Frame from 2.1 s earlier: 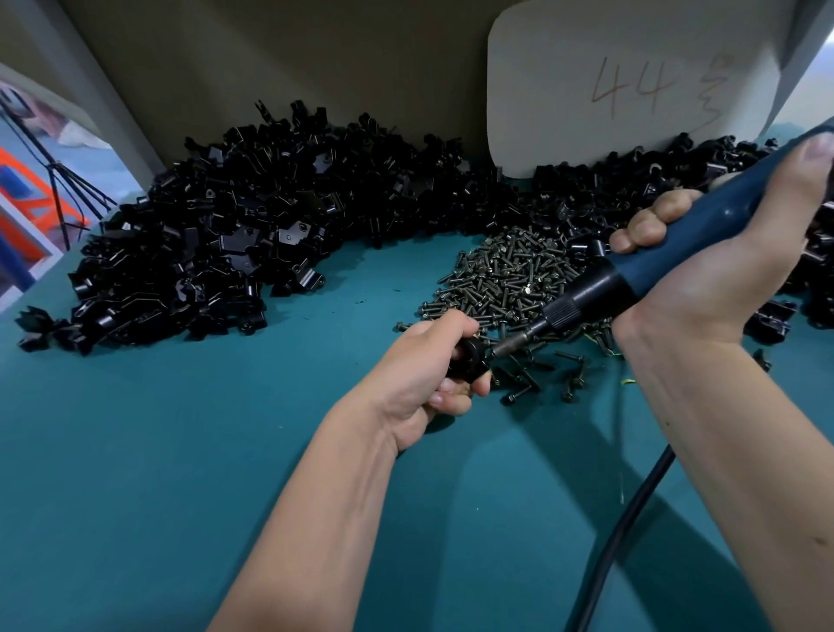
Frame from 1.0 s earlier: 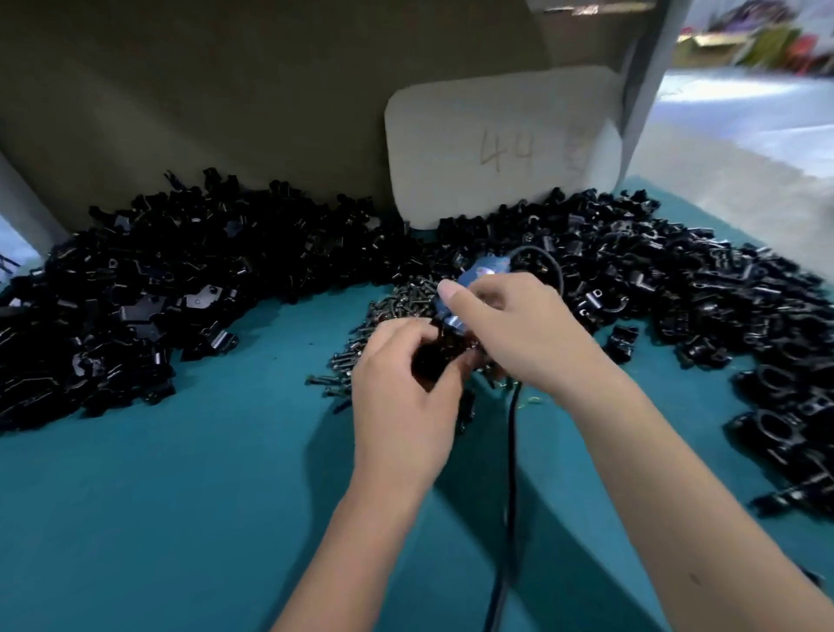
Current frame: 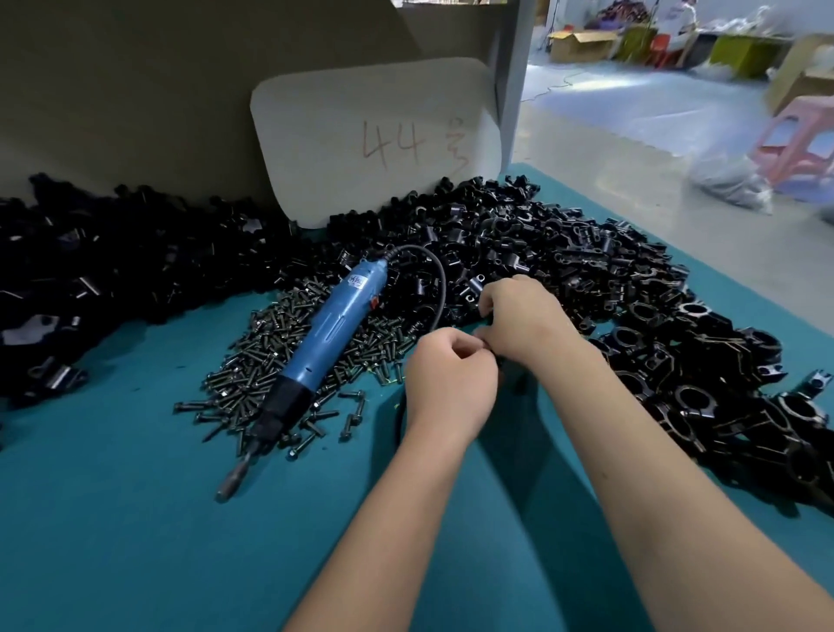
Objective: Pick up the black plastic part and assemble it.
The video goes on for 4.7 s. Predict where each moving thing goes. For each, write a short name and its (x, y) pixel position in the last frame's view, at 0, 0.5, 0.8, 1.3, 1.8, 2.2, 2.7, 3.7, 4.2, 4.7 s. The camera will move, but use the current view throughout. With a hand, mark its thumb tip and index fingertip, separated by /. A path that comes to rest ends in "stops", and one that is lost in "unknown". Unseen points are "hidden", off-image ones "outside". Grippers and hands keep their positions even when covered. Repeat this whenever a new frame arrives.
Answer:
curved black clamp piece: (421, 329) (314, 336) (236, 342) (237, 337) (234, 321) (250, 327) (261, 342) (260, 329) (252, 323) (242, 339)
black bracket piece: (59, 378) (59, 378) (61, 376) (150, 373) (204, 350) (233, 359) (230, 376) (249, 349) (235, 349) (238, 351)
left hand: (485, 364)/(501, 358) (317, 328)/(330, 326) (115, 388)/(73, 360) (167, 356)/(139, 358) (207, 353)/(213, 352) (236, 370)/(227, 356) (262, 375)/(231, 358) (215, 348)/(235, 343) (247, 356)/(227, 334) (235, 360)/(230, 332)
right hand: (478, 332)/(481, 312) (407, 275)/(389, 285) (238, 361)/(206, 347) (220, 351)/(187, 326) (232, 339)/(210, 299) (246, 345)/(228, 312) (269, 328)/(243, 326) (260, 305)/(240, 307) (258, 341)/(238, 307) (245, 354)/(246, 329)

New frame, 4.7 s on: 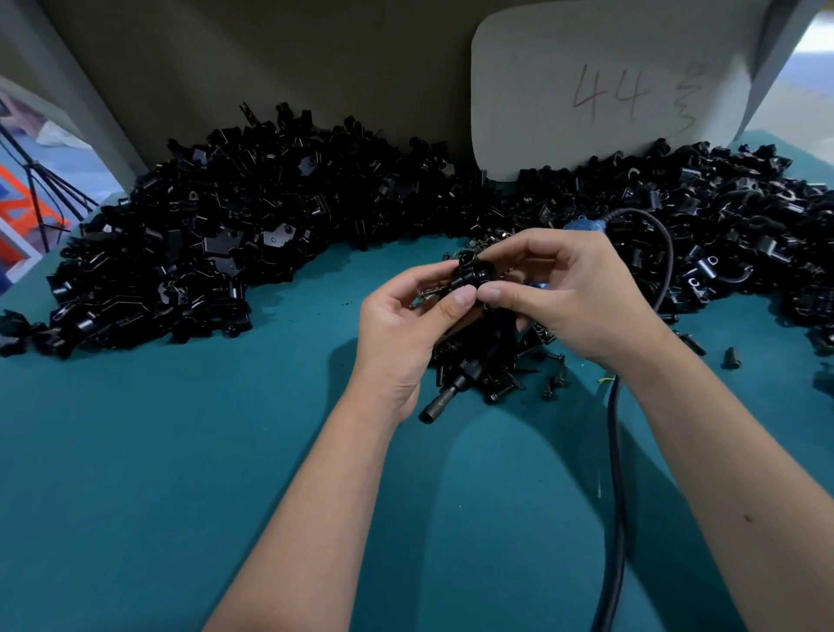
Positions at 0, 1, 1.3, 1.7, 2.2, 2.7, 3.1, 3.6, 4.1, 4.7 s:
curved black clamp piece: (474, 275) (440, 277) (427, 272) (404, 264) (435, 265) (470, 277) (476, 286) (474, 286) (474, 290) (471, 283)
black bracket piece: (456, 287) (425, 299) (412, 295) (389, 287) (418, 284) (454, 278) (462, 288) (460, 290) (458, 295) (454, 293)
small dark screw: hidden hidden hidden (489, 396) (526, 243) (531, 224) (508, 237) (478, 256) (469, 274) (476, 267)
left hand: (471, 294)/(462, 265) (431, 276)/(435, 274) (414, 271)/(419, 269) (391, 259)/(394, 262) (422, 266)/(421, 257) (463, 287)/(454, 273) (470, 292)/(462, 276) (468, 295)/(465, 278) (470, 297)/(463, 279) (458, 285)/(459, 267)
right hand: (482, 289)/(481, 266) (521, 409)/(506, 368) (493, 402)/(510, 376) (496, 395)/(506, 391) (507, 263)/(551, 253) (535, 236)/(513, 220) (511, 246)/(507, 226) (479, 266)/(485, 256) (475, 267)/(502, 291) (479, 273)/(495, 269)

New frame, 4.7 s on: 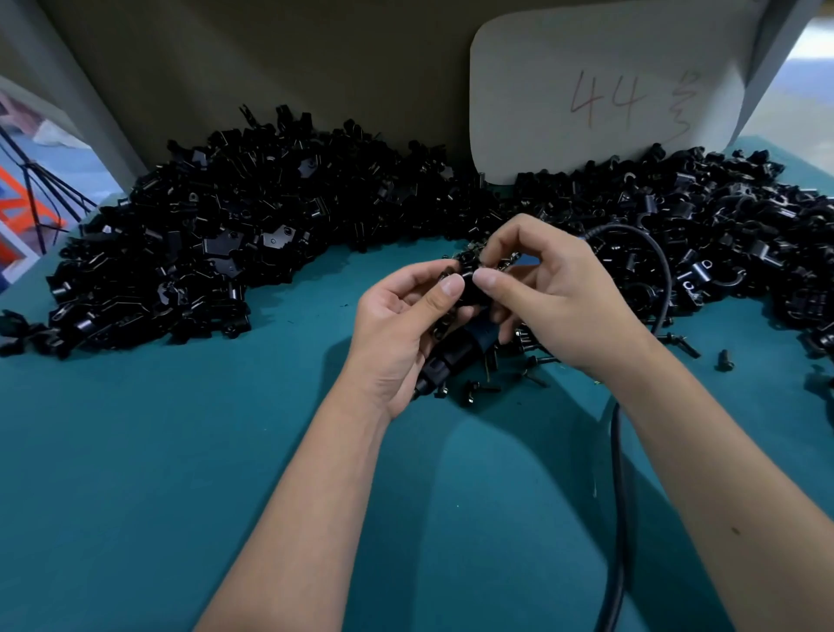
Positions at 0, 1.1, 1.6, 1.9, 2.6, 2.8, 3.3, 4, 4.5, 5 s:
curved black clamp piece: (469, 285) (471, 288) (474, 292) (459, 282) (432, 277) (433, 276) (434, 277) (455, 278) (458, 274) (461, 271)
black bracket piece: (452, 295) (456, 291) (461, 295) (448, 282) (422, 282) (422, 281) (423, 282) (440, 283) (440, 279) (444, 276)
small dark screw: (474, 270) (466, 271) (469, 271) (446, 265) (417, 263) (418, 262) (418, 264) (437, 263) (434, 257) (438, 255)
small dark screw: hidden hidden hidden hidden (525, 384) (527, 393) (524, 391) (489, 248) (472, 236) (475, 247)
left hand: (457, 287)/(457, 269) (472, 298)/(461, 276) (474, 308)/(467, 281) (458, 291)/(449, 272) (451, 289)/(428, 271) (453, 292)/(431, 273) (454, 291)/(434, 274) (473, 301)/(455, 273) (467, 293)/(454, 261) (465, 292)/(453, 262)
right hand: (478, 275)/(493, 271) (474, 274)/(482, 276) (481, 263)/(509, 302) (474, 251)/(528, 308) (528, 354)/(537, 362) (516, 386)/(527, 370) (525, 393)/(525, 391) (489, 244)/(497, 264) (472, 235)/(468, 252) (477, 242)/(491, 269)

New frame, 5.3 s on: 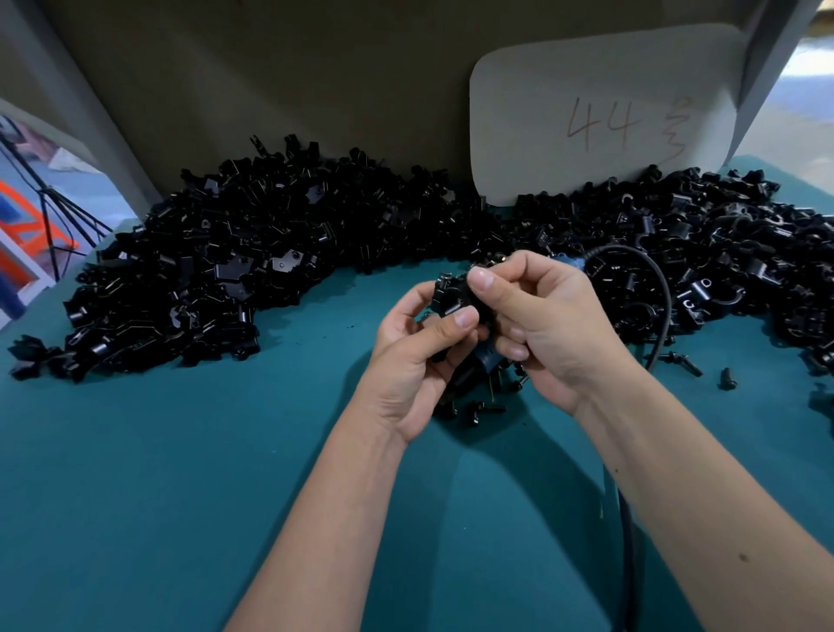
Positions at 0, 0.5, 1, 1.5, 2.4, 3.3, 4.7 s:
curved black clamp piece: (461, 297) (463, 296) (459, 297) (469, 301) (479, 302) (468, 297) (440, 296)
black bracket piece: (447, 302) (446, 300) (442, 301) (456, 307) (469, 309) (454, 302) (421, 294)
left hand: (473, 318)/(460, 287) (470, 315)/(457, 295) (467, 316)/(450, 291) (500, 327)/(469, 303) (506, 324)/(473, 304) (491, 319)/(462, 294) (444, 277)/(445, 297)
right hand: (474, 278)/(485, 288) (478, 267)/(474, 283) (479, 275)/(465, 283) (466, 273)/(466, 277) (477, 263)/(481, 284) (488, 271)/(479, 276) (445, 308)/(442, 297)

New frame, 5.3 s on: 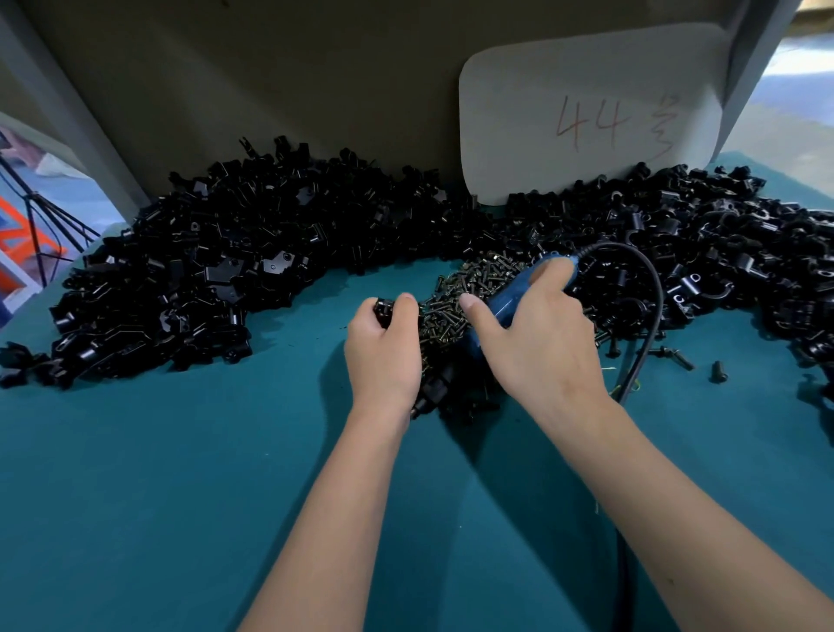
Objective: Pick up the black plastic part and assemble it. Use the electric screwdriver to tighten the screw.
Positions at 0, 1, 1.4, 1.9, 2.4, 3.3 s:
blue electric screwdriver: (493, 326) (563, 280) (553, 286) (537, 296) (554, 267) (605, 251)
curved black clamp piece: (391, 313) (398, 307) (411, 314) (414, 315) (417, 317) (419, 324)
black bracket piece: (383, 313) (387, 311) (403, 323) (408, 326) (412, 327) (413, 340)
left hand: (407, 297)/(401, 330) (399, 288)/(391, 309) (409, 293)/(402, 313) (414, 294)/(406, 314) (420, 294)/(410, 319) (426, 292)/(416, 314)
right hand: (465, 290)/(531, 290) (589, 246)/(573, 245) (536, 238)/(569, 227) (515, 258)/(534, 242) (526, 209)/(552, 226) (634, 175)/(609, 201)

